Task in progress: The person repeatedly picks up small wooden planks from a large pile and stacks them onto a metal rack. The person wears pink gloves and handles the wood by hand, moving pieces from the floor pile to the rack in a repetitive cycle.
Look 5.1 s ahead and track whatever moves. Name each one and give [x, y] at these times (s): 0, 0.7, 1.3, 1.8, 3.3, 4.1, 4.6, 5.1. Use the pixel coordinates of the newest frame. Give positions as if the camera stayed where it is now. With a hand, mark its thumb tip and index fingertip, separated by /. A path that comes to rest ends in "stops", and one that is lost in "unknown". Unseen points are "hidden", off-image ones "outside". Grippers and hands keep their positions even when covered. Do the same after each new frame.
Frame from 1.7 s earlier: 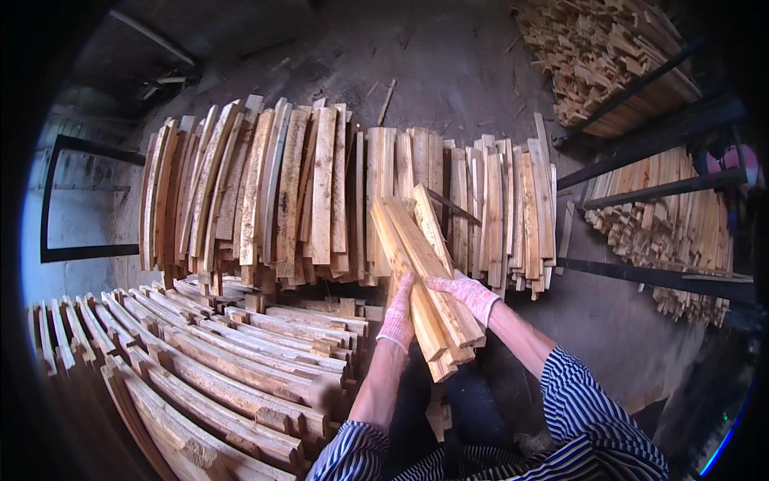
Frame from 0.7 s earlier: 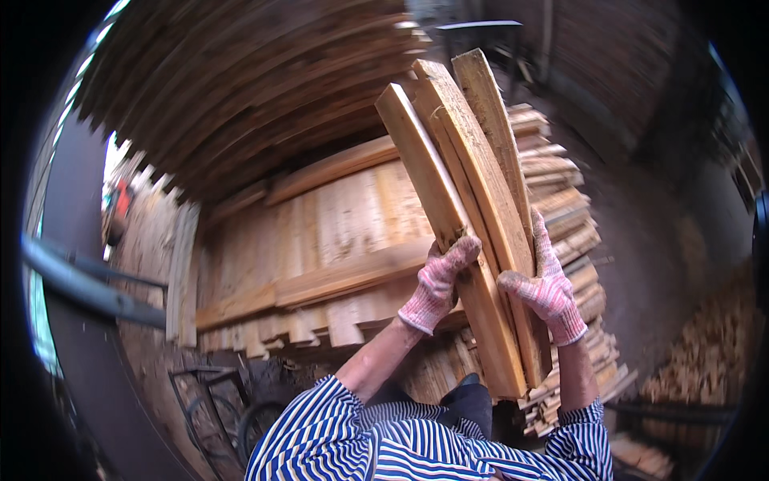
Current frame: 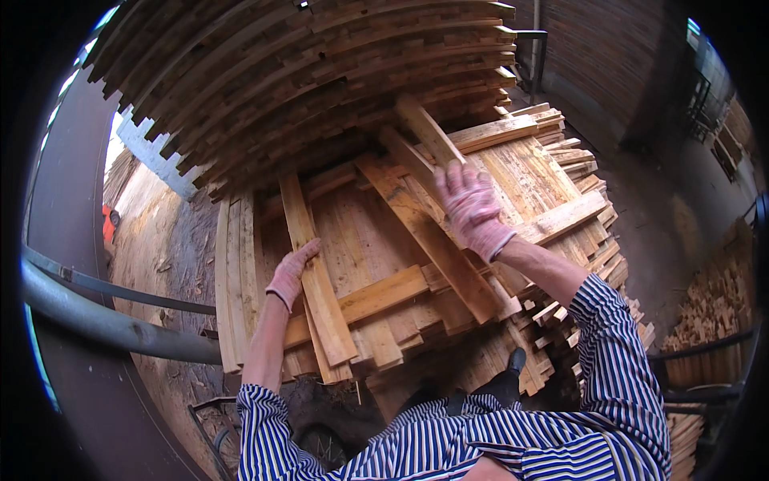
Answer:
bundle of wooden planks: [402, 234] [395, 244] [364, 262] [302, 278] [293, 278] hidden hidden hidden
bundle of wooden planks: hidden hidden hidden hidden hidden [588, 282] [588, 282] [597, 295]
left hand: [317, 244]/[319, 244] [328, 272]/[299, 270] [298, 265]/[276, 266] [225, 280]/[221, 284] [228, 274]/[236, 275] [430, 371]/[416, 366] [559, 300]/[546, 292] [573, 306]/[565, 313]
right hand: [453, 204]/[445, 171] [421, 232]/[426, 195] [413, 242]/[410, 207] [305, 253]/[322, 229] [293, 237]/[304, 222] [564, 329]/[570, 324] [565, 313]/[569, 324] [563, 320]/[565, 328]

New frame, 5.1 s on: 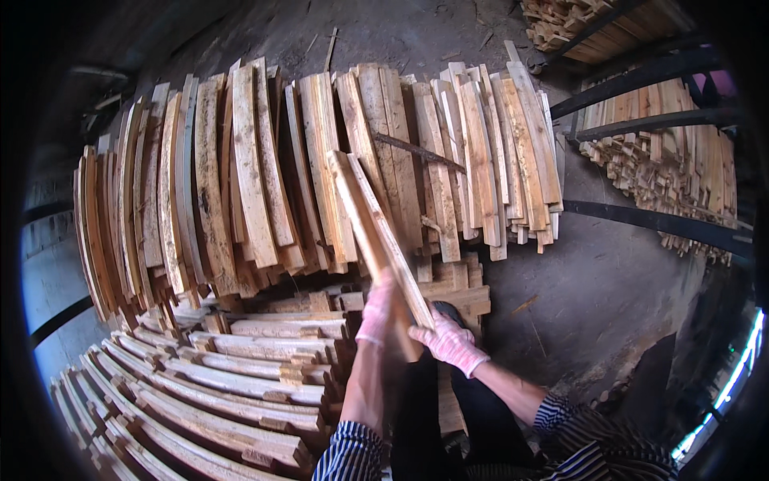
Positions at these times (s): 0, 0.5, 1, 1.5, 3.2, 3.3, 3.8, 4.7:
bundle of wooden planks: [382, 247] [361, 180] [358, 178] [383, 221] hidden hidden outside outside
left hand: [382, 275]/[388, 280] [362, 249]/[359, 260] [358, 232]/[362, 237] [382, 250]/[392, 248] unknown
right hand: [398, 335]/[416, 300] [410, 288]/[426, 234] [383, 212]/[404, 204] [430, 272]/[429, 252] unknown

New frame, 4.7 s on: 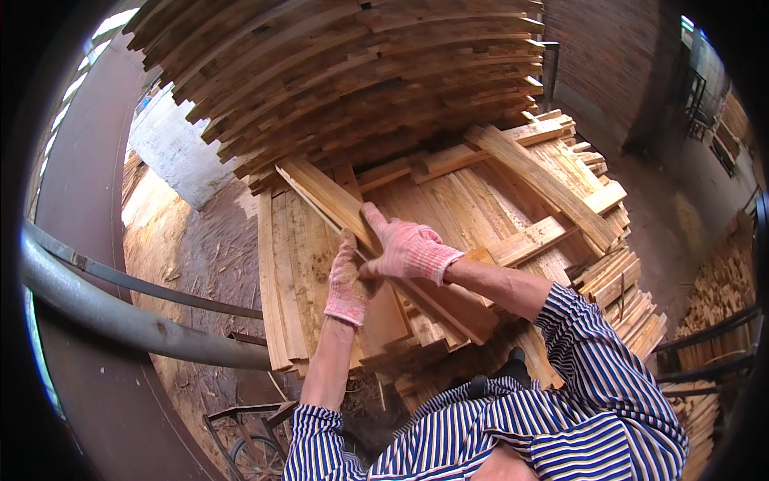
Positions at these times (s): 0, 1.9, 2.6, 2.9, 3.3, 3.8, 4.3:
bundle of wooden planks: [379, 247] [413, 248] [400, 249] [401, 256] [410, 256] [403, 236] [403, 236]
left hand: [353, 235]/[371, 226] [386, 233]/[373, 209] [385, 232]/[371, 206] [387, 233]/[375, 207] [375, 235]/[369, 210] [397, 235]/[441, 220] [580, 331]/[573, 325]
right hand: [377, 266]/[380, 206] [527, 148]/[524, 160] [476, 163]/[486, 167] [523, 182]/[518, 172] [416, 200]/[425, 192] [551, 307]/[550, 301] [601, 344]/[602, 348]

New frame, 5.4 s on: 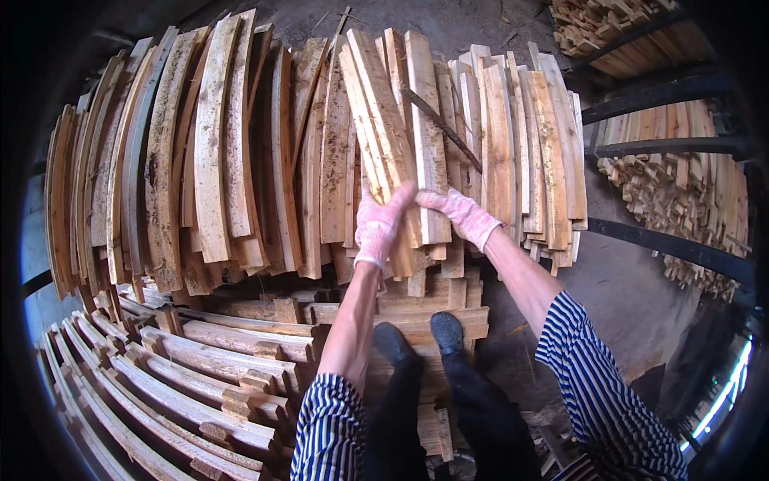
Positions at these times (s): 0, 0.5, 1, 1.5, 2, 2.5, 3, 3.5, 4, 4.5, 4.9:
bundle of wooden planks: [396, 150] [420, 270] [443, 357] outside hidden hidden hidden hidden hidden hidden hidden
left hand: [411, 194]/[361, 186] [422, 332]/[430, 316] [438, 382]/[434, 356] unknown
right hand: [415, 203]/[414, 194] [461, 308]/[453, 278] [468, 354]/[453, 341] outside/[454, 478] unknown

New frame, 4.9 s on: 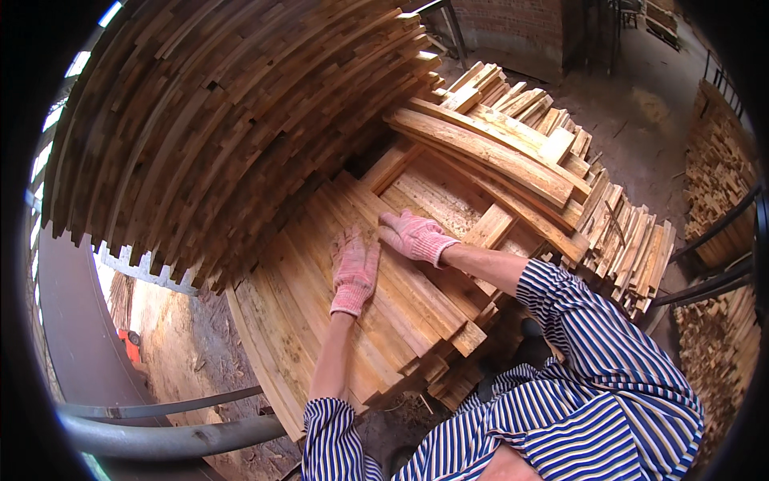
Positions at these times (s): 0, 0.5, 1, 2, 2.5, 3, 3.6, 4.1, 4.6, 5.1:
bundle of wooden planks: [390, 265] [401, 265] [403, 260] [404, 236] [413, 245] [426, 229] stops
left hand: [375, 246]/[354, 225] [370, 251]/[347, 233] [374, 245]/[351, 227] [369, 254]/[349, 234] [363, 260]/[345, 240] [388, 224]/[373, 207] [440, 194]/[439, 180] [595, 259]/[586, 254] [567, 242]/[563, 258] [570, 239]/[573, 251]
right hand: [381, 233]/[386, 217] [457, 158]/[452, 134] [381, 224]/[384, 210] [392, 207]/[392, 189] [437, 178]/[433, 163] [460, 255]/[462, 203] [485, 333]/[479, 292] [584, 276]/[587, 271] [591, 277]/[596, 277] [587, 231]/[600, 240]

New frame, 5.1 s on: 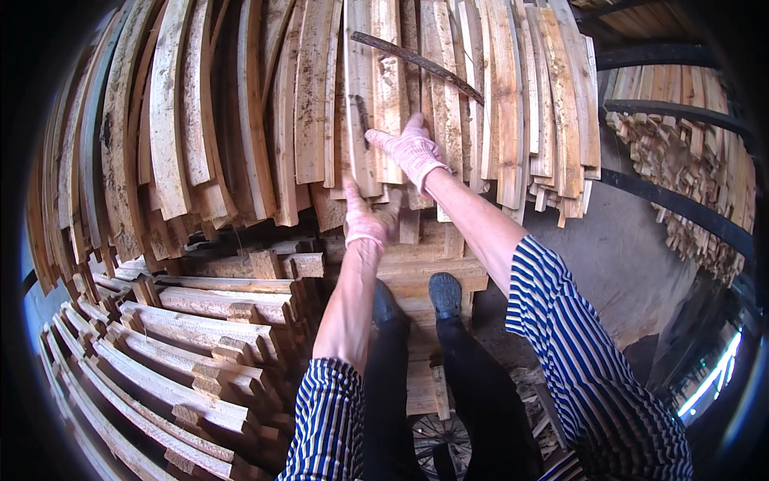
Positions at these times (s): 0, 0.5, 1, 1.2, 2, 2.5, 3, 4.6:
bundle of wooden planks: [382, 90] [442, 70] [421, 233] [455, 251] hidden hidden hidden hidden
left hand: [346, 176]/[372, 179] [461, 104]/[461, 116] [417, 276]/[422, 264] [454, 310]/[449, 280] unknown
right hand: [372, 137]/[419, 118] [471, 106]/[468, 106] [446, 278]/[443, 269] [473, 307]/[449, 286] unknown

